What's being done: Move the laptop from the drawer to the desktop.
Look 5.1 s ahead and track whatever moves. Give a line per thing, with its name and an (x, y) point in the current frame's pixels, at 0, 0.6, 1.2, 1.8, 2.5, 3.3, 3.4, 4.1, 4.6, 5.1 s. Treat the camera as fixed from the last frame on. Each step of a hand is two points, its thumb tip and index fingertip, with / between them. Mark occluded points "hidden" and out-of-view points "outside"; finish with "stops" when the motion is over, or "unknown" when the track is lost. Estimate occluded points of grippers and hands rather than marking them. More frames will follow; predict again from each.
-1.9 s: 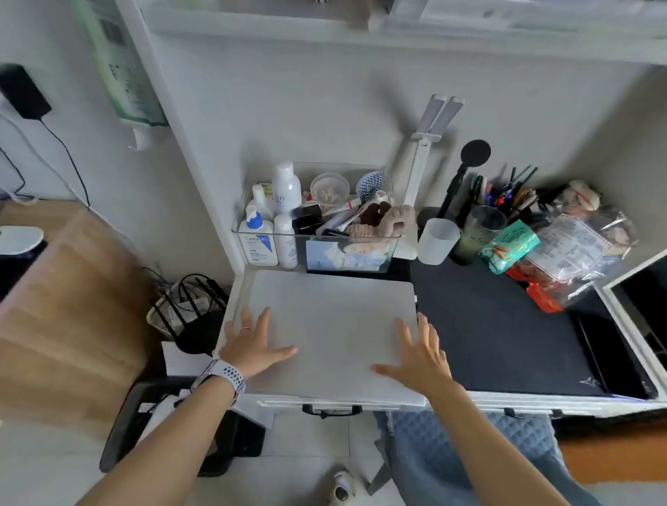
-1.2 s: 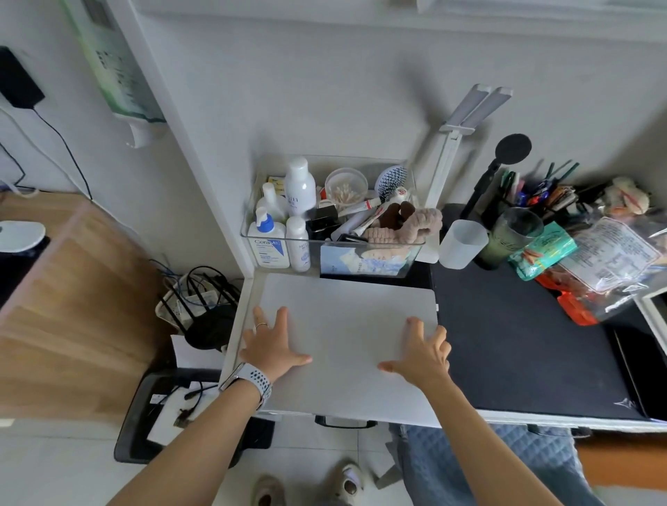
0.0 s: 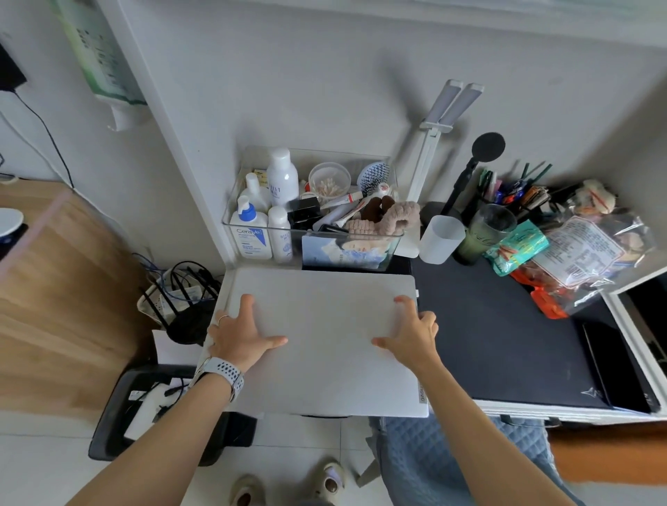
silver laptop: (321, 339) (291, 333) outside outside outside outside outside outside outside outside
left hand: (288, 338)/(254, 308) (234, 342)/(174, 278) unknown
right hand: (374, 337)/(395, 300) (348, 319)/(380, 253) outside outside outside outside outside outside outside outside

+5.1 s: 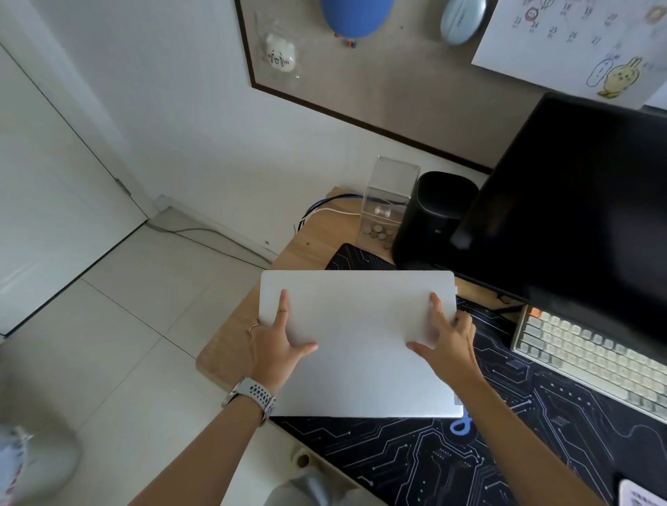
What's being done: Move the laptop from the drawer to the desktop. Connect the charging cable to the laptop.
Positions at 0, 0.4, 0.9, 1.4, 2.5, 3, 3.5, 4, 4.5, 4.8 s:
white charging cable: (323, 210) (323, 210) (323, 210) (323, 210) (323, 210) (323, 210) (323, 210) (323, 210) (323, 210) (316, 193)
left hand: (319, 341)/(278, 288) (315, 339)/(278, 287) (315, 339)/(278, 287) (303, 316)/(281, 276) (157, 334)/(157, 319) (104, 273)/(107, 263) (192, 222)/(196, 216) (261, 209)/(266, 209) (292, 226)/(297, 230) (288, 210)/(279, 213)
right hand: (408, 340)/(435, 291) (405, 340)/(432, 294) (404, 339)/(431, 294) (407, 323)/(446, 281) (381, 318)/(385, 284) (249, 269)/(259, 253) (272, 205)/(277, 200) (293, 208)/(299, 206) (299, 223)/(302, 216) (291, 222)/(297, 218)

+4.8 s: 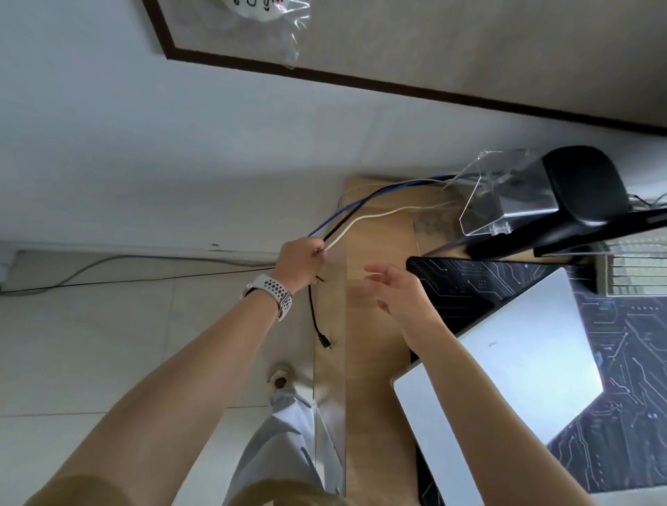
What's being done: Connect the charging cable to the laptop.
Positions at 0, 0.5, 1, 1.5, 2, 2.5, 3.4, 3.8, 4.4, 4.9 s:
white charging cable: (363, 217) (371, 214) (368, 238) (365, 239) (350, 298) (366, 329) (342, 311) (340, 306) (338, 302) (338, 299)
left hand: (320, 249)/(317, 263) (346, 226)/(346, 241) (301, 265)/(312, 272) (303, 295)/(319, 309) (327, 380)/(340, 374) (348, 422)/(346, 423) (365, 412)/(373, 427) (380, 408)/(388, 425) (379, 405)/(388, 425) (389, 404)/(387, 426)
right hand: (365, 282)/(363, 268) (322, 294)/(319, 265) (336, 260)/(324, 271) (338, 272)/(331, 279) (384, 404)/(373, 403) (401, 451)/(390, 446) (400, 381)/(390, 374) (395, 382)/(389, 377) stops

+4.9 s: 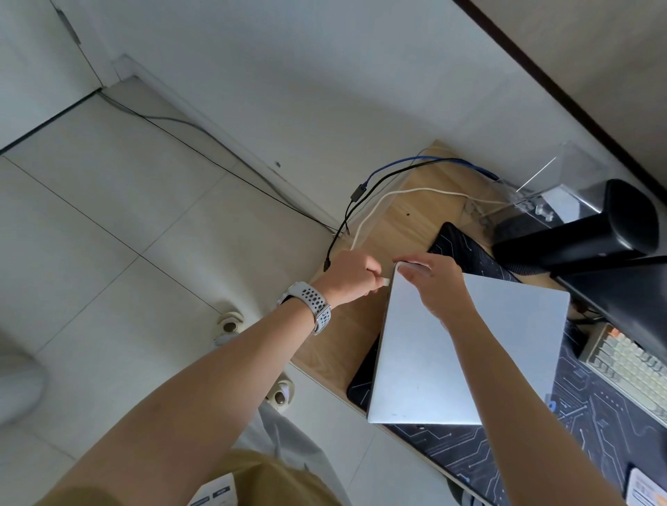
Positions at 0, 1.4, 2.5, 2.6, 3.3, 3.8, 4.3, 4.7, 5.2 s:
black HDMI cable: (370, 190) (370, 190) (370, 190) (389, 190) (354, 189) (386, 118) (419, 154) (401, 172) (362, 190)
left hand: (383, 278)/(371, 293) (372, 229)/(361, 226) (317, 244)/(316, 246) (320, 254)/(319, 254) (320, 247)/(322, 243) (331, 205)/(333, 198) (384, 244)/(384, 247) (408, 291)/(376, 235) (377, 285)/(365, 281)
right hand: (400, 265)/(391, 259) (415, 254)/(413, 241) (337, 207)/(330, 206) (340, 218)/(333, 215) (323, 241)/(324, 242) (330, 196)/(315, 181) (387, 237)/(368, 216) (393, 273)/(381, 248) (376, 279)/(364, 271)

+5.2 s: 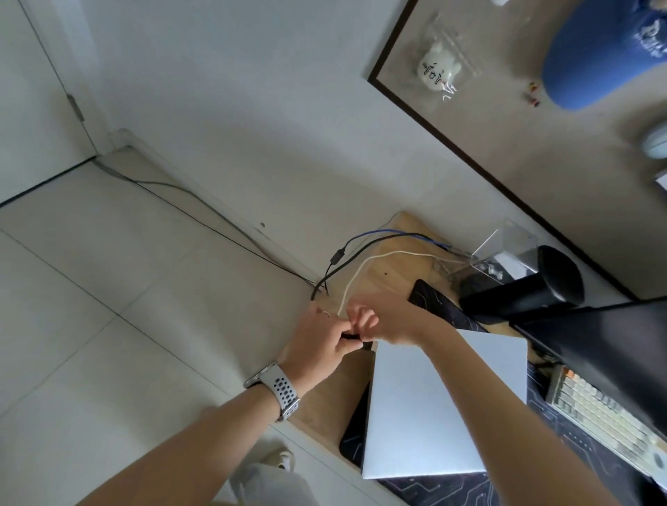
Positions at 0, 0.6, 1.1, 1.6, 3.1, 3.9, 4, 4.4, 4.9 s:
black HDMI cable: (349, 259) (341, 271) (340, 273) (340, 268) (335, 273) stops
blue network cable with grey adapter: (354, 238) (354, 238) (354, 238) (354, 238) (354, 238) (354, 238) (354, 238) (332, 250) (327, 256)
left hand: (365, 340)/(354, 336) (363, 353)/(346, 356) (361, 347)/(346, 352) (363, 351)/(347, 355) (356, 336)/(341, 337) (287, 240)/(274, 245) (277, 229)/(268, 237) (272, 256)/(268, 258) (278, 264)/(274, 269)
right hand: (364, 334)/(355, 328) (374, 333)/(371, 325) (375, 334)/(373, 319) (374, 332)/(372, 329) (374, 331)/(368, 322) (335, 225)/(335, 222) (333, 224)/(334, 220) (332, 248)/(339, 245) (328, 253)/(333, 257)

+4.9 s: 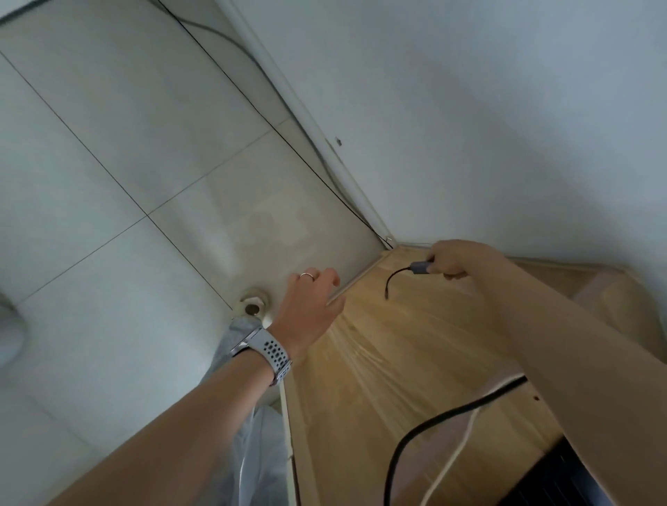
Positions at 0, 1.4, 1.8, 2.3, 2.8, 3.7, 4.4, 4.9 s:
blue network cable with grey adapter: (425, 268) outside outside outside outside (456, 499) (460, 494) (462, 493)
left hand: (347, 290)/(338, 285) outside outside outside outside outside outside outside
right hand: (430, 267)/(434, 273) outside outside outside outside outside outside outside

